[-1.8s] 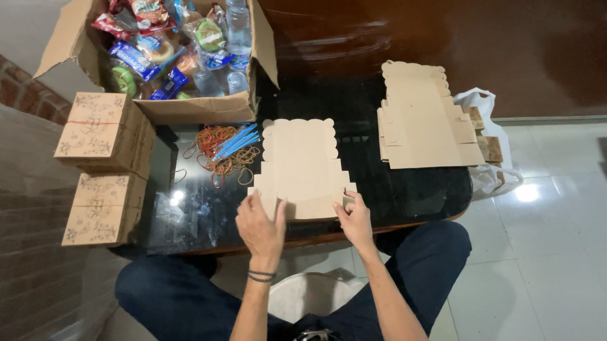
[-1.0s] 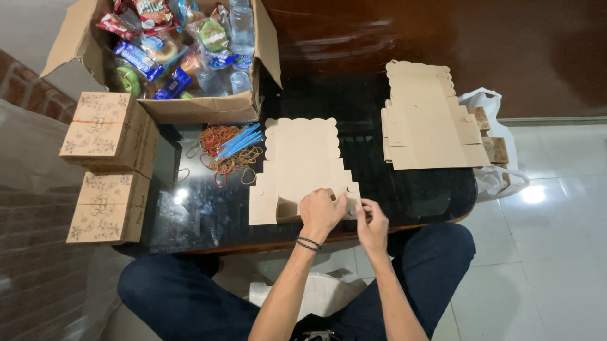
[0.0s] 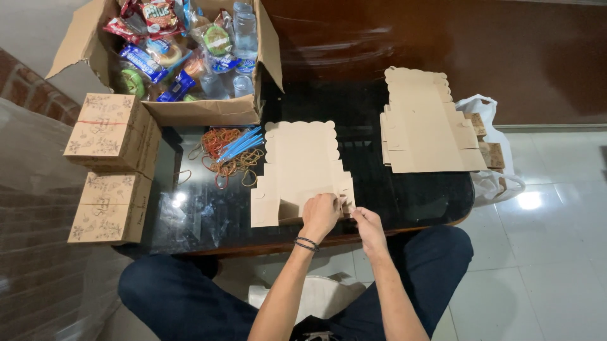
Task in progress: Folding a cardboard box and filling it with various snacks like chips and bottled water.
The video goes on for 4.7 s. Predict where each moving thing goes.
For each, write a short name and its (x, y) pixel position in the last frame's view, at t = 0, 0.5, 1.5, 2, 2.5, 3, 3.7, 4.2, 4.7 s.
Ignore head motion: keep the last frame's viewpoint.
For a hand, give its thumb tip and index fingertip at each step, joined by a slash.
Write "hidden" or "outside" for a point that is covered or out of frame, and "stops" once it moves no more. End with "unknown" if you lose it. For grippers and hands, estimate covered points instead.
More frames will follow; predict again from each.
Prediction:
left hand: (339, 204)/(335, 213) (342, 205)/(337, 213) (344, 203)/(341, 204) (336, 202)/(341, 204) (310, 206)/(321, 196) (250, 219)/(238, 211) (257, 224)/(252, 218) (281, 226)/(284, 226) (287, 225)/(291, 229)
right hand: (352, 211)/(347, 212) (350, 208)/(344, 211) (349, 209)/(342, 208) (346, 217)/(342, 208) (346, 210)/(351, 218) (334, 201)/(346, 187) (301, 219)/(295, 212) (292, 236)/(291, 237) (293, 234)/(299, 225)

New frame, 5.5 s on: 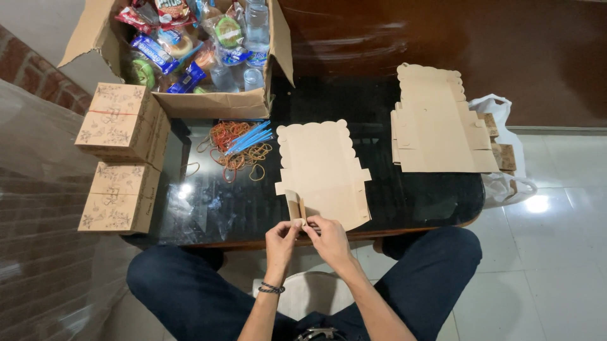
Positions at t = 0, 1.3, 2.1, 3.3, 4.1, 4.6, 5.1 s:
left hand: (300, 221)/(302, 224) (306, 219)/(308, 226) (301, 222)/(304, 220) (307, 221)/(300, 206) (292, 226)/(287, 232) (285, 226)/(282, 234) (285, 225)/(281, 232)
right hand: (304, 226)/(304, 222) (312, 221)/(312, 222) (311, 219)/(307, 215) (317, 215)/(316, 221) (347, 216)/(352, 216) (355, 216)/(357, 222) (353, 216)/(353, 222)

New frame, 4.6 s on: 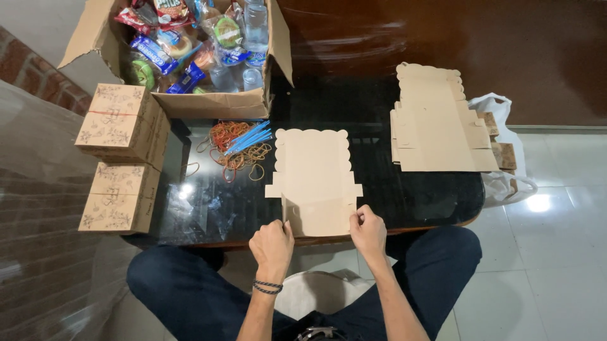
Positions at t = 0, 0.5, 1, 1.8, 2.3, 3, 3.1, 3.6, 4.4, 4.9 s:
left hand: (285, 225)/(282, 233) (284, 225)/(280, 232) (280, 226)/(278, 237) (279, 229)/(278, 236) (267, 198)/(253, 202) (271, 196)/(268, 198) (271, 194)/(260, 193) (280, 188)/(281, 195) (286, 161)/(287, 164) (294, 184)/(284, 176)
right hand: (355, 216)/(357, 221) (353, 215)/(353, 221) (348, 215)/(350, 221) (346, 219)/(349, 225) (341, 208)/(369, 192) (350, 215)/(344, 193) stops

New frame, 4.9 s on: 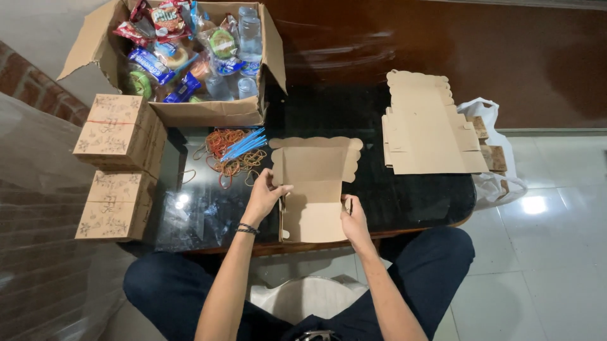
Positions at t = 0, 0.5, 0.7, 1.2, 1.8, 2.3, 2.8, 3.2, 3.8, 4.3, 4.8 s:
scalloped brown cardboard folding box: (313, 193) (313, 206) (312, 213) (311, 203) (313, 201) (310, 199) stops
left hand: (289, 190)/(279, 182) (292, 198)/(300, 191) (284, 200)/(295, 196) (290, 187)/(284, 183) (289, 181)/(271, 162) (344, 202)/(337, 206) (337, 205)/(341, 207) (337, 202)/(337, 201) (339, 201)/(340, 205) stops
right hand: (344, 216)/(338, 197) (340, 215)/(343, 195) (338, 212)/(341, 199) (332, 200)/(341, 192) (331, 202)/(341, 192) (335, 203)/(336, 195) (345, 208)/(345, 204) (344, 212)/(339, 196) (345, 208)/(344, 201) (350, 208)/(345, 208) (347, 208)/(343, 211)

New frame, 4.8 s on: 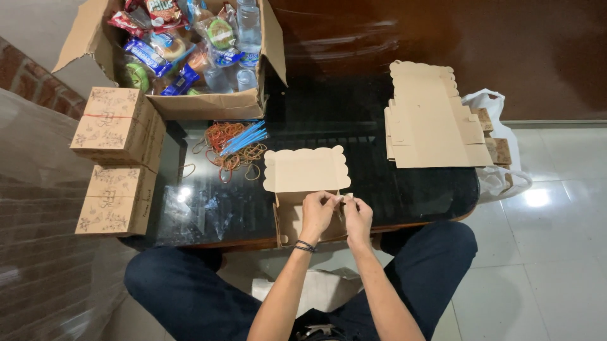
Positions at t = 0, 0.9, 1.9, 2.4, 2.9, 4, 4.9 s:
left hand: (339, 197)/(340, 201) (333, 197)/(338, 202) (333, 200)/(339, 202) (332, 208)/(333, 200) (287, 208)/(280, 204) (279, 213)/(284, 211) (284, 212)/(288, 212)
right hand: (348, 201)/(344, 204) (346, 202)/(342, 205) (342, 202)/(340, 207) (343, 203)/(346, 214) (343, 193)/(346, 200) (291, 204)/(288, 205) (291, 202)/(287, 204)

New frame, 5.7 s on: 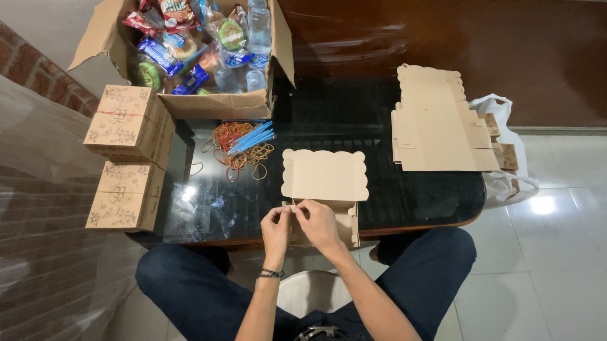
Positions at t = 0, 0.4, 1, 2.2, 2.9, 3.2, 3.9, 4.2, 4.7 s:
left hand: (289, 210)/(293, 212) (291, 210)/(295, 213) (289, 211)/(294, 214) (292, 211)/(289, 204) (291, 210)/(291, 216) (284, 213)/(285, 225) (288, 176)/(277, 160) (285, 176)/(284, 158) (274, 181)/(290, 174)
right hand: (295, 208)/(296, 211) (297, 206)/(295, 206) (294, 208)/(295, 205) (302, 208)/(301, 213) (301, 209)/(298, 211) (329, 205)/(327, 201) (349, 172)/(351, 160) (352, 171)/(354, 155) (356, 176)/(351, 174)

